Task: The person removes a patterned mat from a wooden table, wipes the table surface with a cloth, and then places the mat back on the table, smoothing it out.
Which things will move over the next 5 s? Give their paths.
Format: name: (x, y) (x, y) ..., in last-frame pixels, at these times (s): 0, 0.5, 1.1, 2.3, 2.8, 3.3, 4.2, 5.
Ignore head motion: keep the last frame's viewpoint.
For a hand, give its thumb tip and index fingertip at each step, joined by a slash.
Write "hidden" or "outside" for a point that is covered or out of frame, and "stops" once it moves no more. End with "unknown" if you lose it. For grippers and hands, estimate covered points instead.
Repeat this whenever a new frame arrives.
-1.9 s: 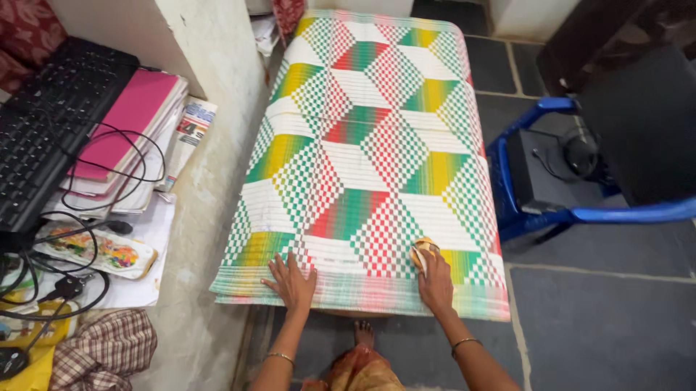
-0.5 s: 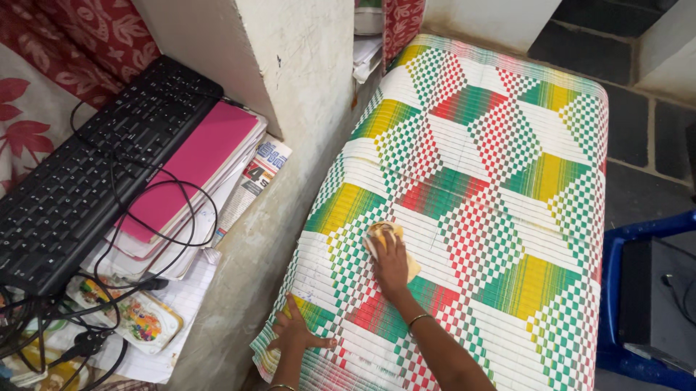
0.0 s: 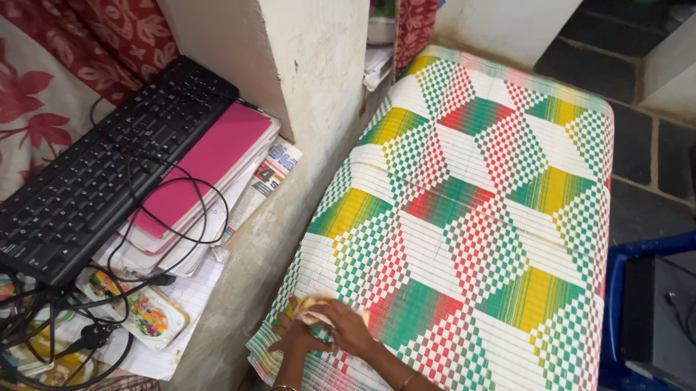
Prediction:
orange and white wiping cloth: (316, 311) (349, 262) (338, 313) (457, 363) outside outside outside (557, 324)
left hand: (334, 351)/(290, 297) (333, 347)/(285, 295) (332, 343)/(285, 293) (330, 355)/(282, 304) (331, 353)/(290, 318) outside/(361, 386) outside outside
right hand: (330, 322)/(317, 305) (354, 274)/(352, 254) (349, 344)/(334, 324) outside/(450, 373) outside outside outside (571, 355)/(553, 333)

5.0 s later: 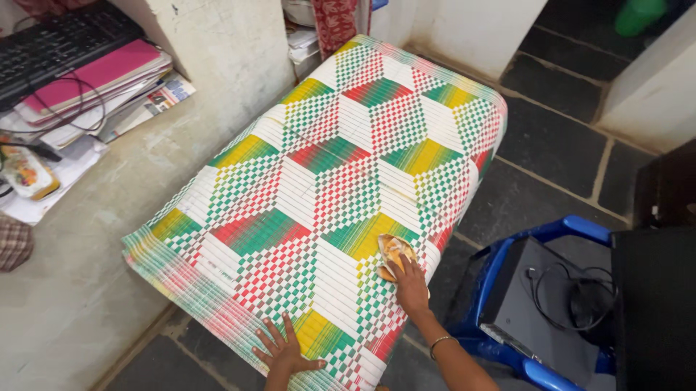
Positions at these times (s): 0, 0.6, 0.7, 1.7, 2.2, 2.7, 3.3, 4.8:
orange and white wiping cloth: (396, 256) (350, 313) (345, 343) (347, 259) (414, 181) (393, 215) (384, 205) (470, 95)
left hand: (325, 367)/(282, 316) (318, 367)/(280, 334) (318, 376)/(283, 344) (340, 304)/(313, 298) (380, 277)/(333, 270) (380, 277)/(333, 267) (373, 240)/(339, 232) (390, 167)/(346, 170)
right hand: (403, 283)/(390, 262) (356, 334)/(347, 314) (347, 332)/(341, 309) (356, 286)/(343, 271) (411, 207)/(406, 190) (390, 244)/(382, 227) (387, 230)/(378, 217) (454, 108)/(459, 94)

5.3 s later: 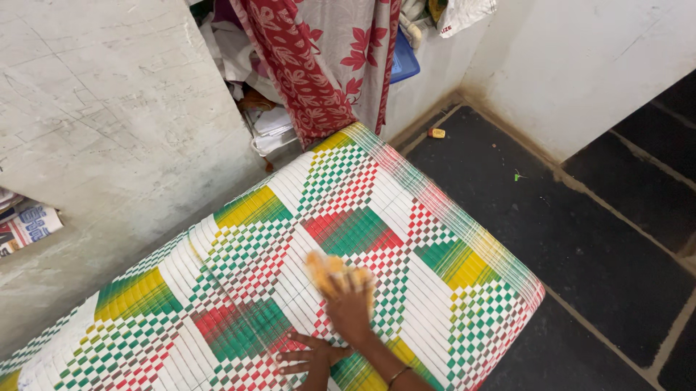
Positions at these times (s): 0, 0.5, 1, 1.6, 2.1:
orange and white wiping cloth: (338, 277) (395, 207) (365, 204) (223, 257) (347, 180)
right hand: (332, 303)/(327, 288) (383, 229)/(381, 211) (347, 220)/(350, 203) (231, 280)/(217, 276) (332, 203)/(331, 184)

